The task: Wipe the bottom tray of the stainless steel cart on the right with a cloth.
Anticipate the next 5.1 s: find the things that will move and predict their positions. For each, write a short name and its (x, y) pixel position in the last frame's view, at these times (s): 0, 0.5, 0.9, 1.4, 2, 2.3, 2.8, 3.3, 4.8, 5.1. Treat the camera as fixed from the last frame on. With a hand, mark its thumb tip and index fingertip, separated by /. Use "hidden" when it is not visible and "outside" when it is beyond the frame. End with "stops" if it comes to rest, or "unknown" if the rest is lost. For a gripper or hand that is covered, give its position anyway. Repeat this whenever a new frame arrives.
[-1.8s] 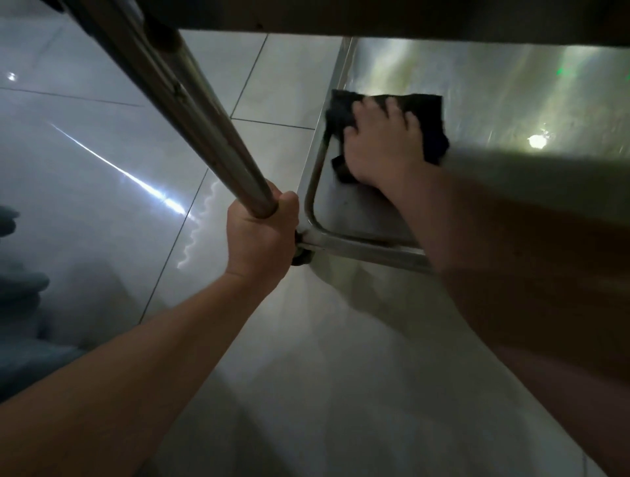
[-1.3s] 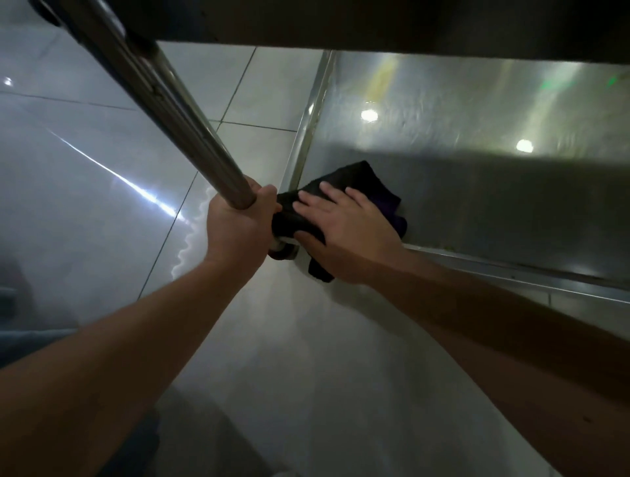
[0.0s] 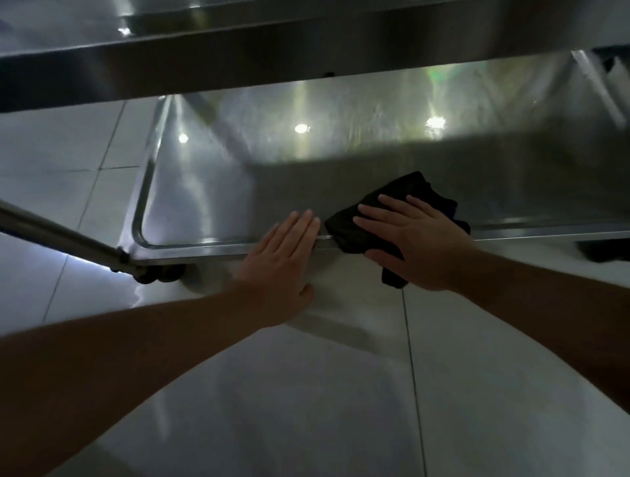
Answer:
black cloth: (398, 214) (514, 210) (606, 211) (623, 167) (617, 160) (497, 138) (616, 152) (496, 164) (302, 156) (363, 156)
left hand: (314, 280)/(315, 215) (412, 276)/(417, 210) (421, 283)/(437, 218) (417, 283)/(433, 219) (417, 288)/(431, 219) (416, 289)/(427, 220) (421, 290)/(431, 221) (423, 289)/(435, 219) (277, 301)/(288, 230) (265, 290)/(273, 228)
right hand: (368, 248)/(357, 214) (484, 240)/(468, 204) (576, 225)/(557, 196) (586, 161)/(599, 140) (580, 160)/(585, 133) (467, 136)/(470, 122) (580, 138)/(601, 121) (472, 178)/(468, 148) (270, 160)/(281, 135) (337, 165)/(343, 142)

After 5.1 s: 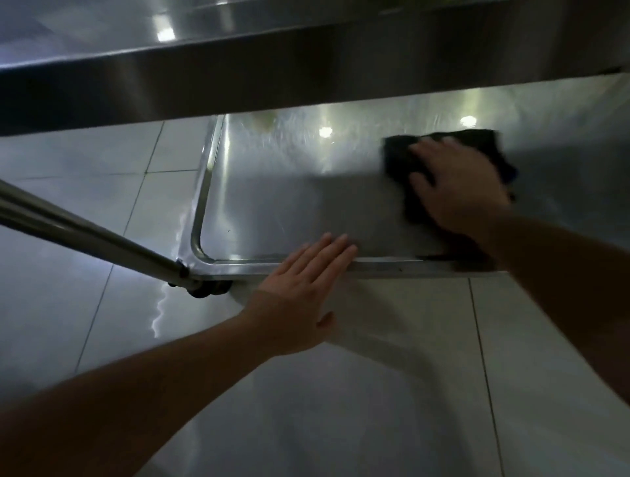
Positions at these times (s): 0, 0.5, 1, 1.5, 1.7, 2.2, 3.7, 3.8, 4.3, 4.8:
black cloth: (445, 165) (370, 156) (501, 141) (269, 155) (241, 174) (576, 172) (571, 228) (526, 232) (562, 283) hidden
left hand: (332, 312)/(345, 244) (297, 299)/(282, 231) (299, 297)/(284, 230) (295, 299)/(280, 233) (292, 301)/(284, 233) (293, 302)/(284, 232) (428, 304)/(436, 224) (427, 303)/(435, 224) (446, 327)/(428, 254) unknown
right hand: (414, 175)/(418, 149) (333, 155)/(355, 133) (486, 137)/(506, 130) (236, 168)/(240, 138) (221, 195)/(211, 169) (532, 163)/(556, 144) (511, 269)/(522, 203) (484, 295)/(482, 219) (555, 307)/(513, 274) unknown

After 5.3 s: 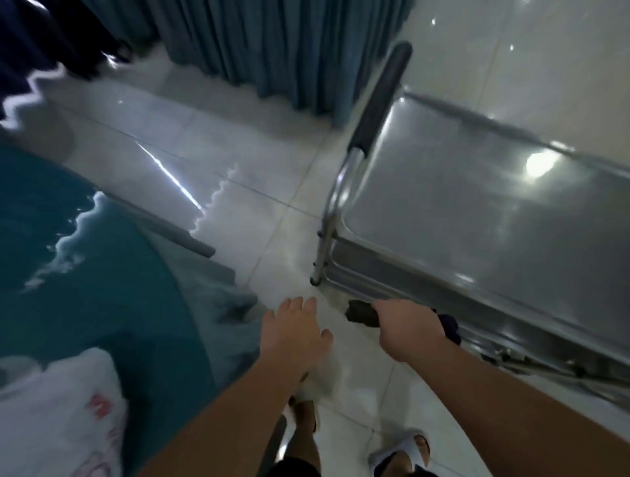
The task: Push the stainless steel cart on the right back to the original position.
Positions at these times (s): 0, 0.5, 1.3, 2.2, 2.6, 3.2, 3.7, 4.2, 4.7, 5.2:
black cloth: (399, 320) (283, 159) (364, 1) outside outside outside outside outside outside outside
left hand: (326, 324)/(313, 294) (245, 198)/(227, 184) (291, 12)/(281, 8) outside outside outside outside outside outside outside
right hand: (391, 329)/(374, 315) (301, 173)/(284, 170) (352, 2)/outside outside outside outside outside outside outside outside

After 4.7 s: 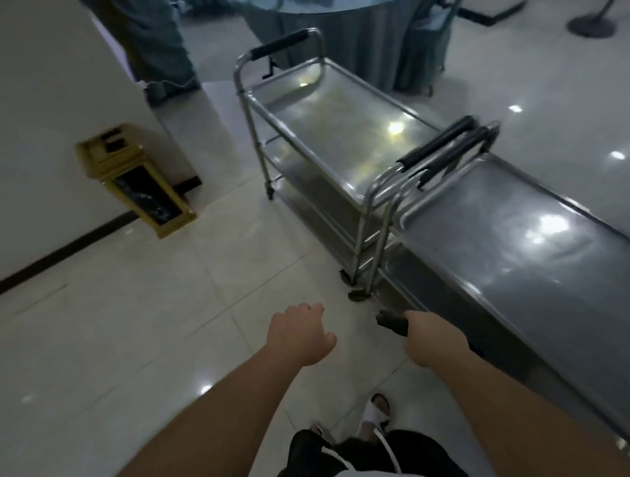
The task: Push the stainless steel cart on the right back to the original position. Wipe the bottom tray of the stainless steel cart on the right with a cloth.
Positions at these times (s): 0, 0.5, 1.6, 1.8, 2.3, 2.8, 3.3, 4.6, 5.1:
black cloth: (408, 328) (433, 305) (431, 348) (422, 344) (413, 324) (408, 304) (394, 286) (408, 280) (416, 265)
left hand: (332, 330)/(318, 307) (360, 293)/(351, 276) (373, 310)/(373, 297) (376, 312)/(377, 301) (389, 312)/(389, 301) (379, 307)/(381, 297) (367, 300)/(358, 300) (373, 284)/(370, 284) (374, 284)/(371, 285)
right hand: (411, 340)/(403, 328) (433, 316)/(426, 306) (423, 348)/(425, 342) (415, 342)/(414, 339) (409, 328)/(410, 321) (405, 308)/(409, 302) (393, 288)/(396, 285) (398, 277)/(407, 269) (405, 259)/(414, 252)

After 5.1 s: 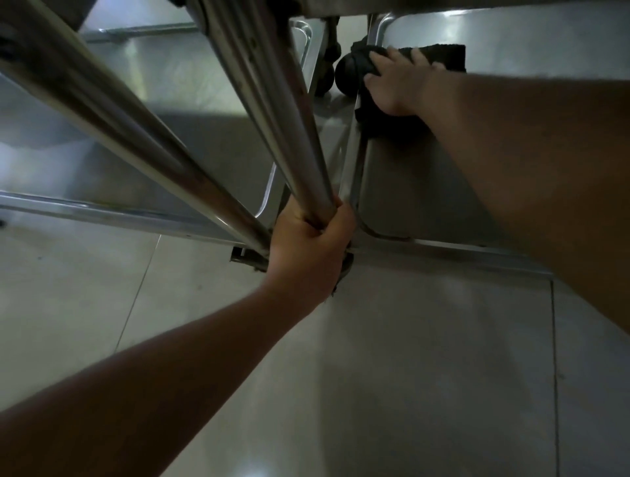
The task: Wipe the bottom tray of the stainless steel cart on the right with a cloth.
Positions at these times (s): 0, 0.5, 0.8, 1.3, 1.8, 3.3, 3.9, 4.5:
black cloth: (404, 79) (401, 202) (447, 217) (579, 232) outside outside outside outside
left hand: (341, 211)/(333, 220) (342, 205)/(337, 215) (346, 207)/(331, 202) (442, 311)/(444, 280) (563, 329)/(583, 247) outside outside outside
right hand: (366, 78)/(372, 50) (359, 222)/(345, 184) (405, 244)/(390, 204) (541, 274)/(500, 229) outside outside outside outside

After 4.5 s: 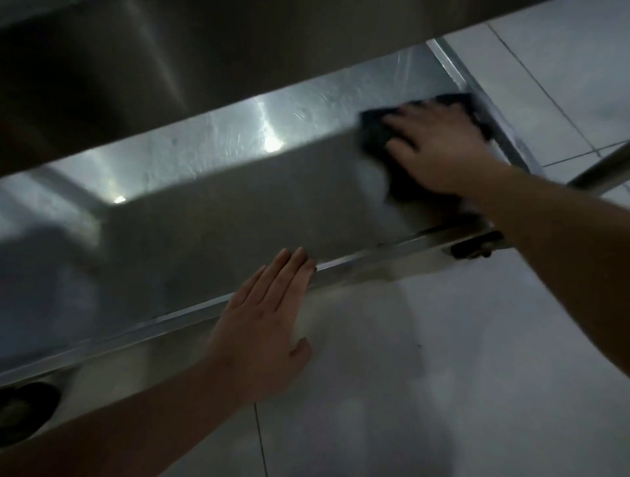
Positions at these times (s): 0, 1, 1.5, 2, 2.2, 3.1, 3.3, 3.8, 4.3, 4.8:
black cloth: (421, 140) (273, 139) (428, 145) (164, 224) (170, 228) (80, 242) (287, 160) (98, 198) (145, 164) (5, 232)
left hand: (303, 341)/(304, 262) (308, 335)/(304, 257) (273, 338)/(269, 264) (188, 371)/(154, 306) (111, 381)/(92, 314) (54, 408)/(21, 337) (49, 408)/(22, 335) (52, 408)/(20, 337) (51, 412)/(16, 339) (56, 412)/(5, 344)
right hand: (390, 139)/(389, 113) (237, 144)/(248, 130) (392, 136)/(411, 120) (124, 241)/(133, 205) (140, 250)/(145, 213) (49, 269)/(46, 238) (248, 157)/(278, 145) (54, 214)/(74, 187) (100, 174)/(124, 148) outside

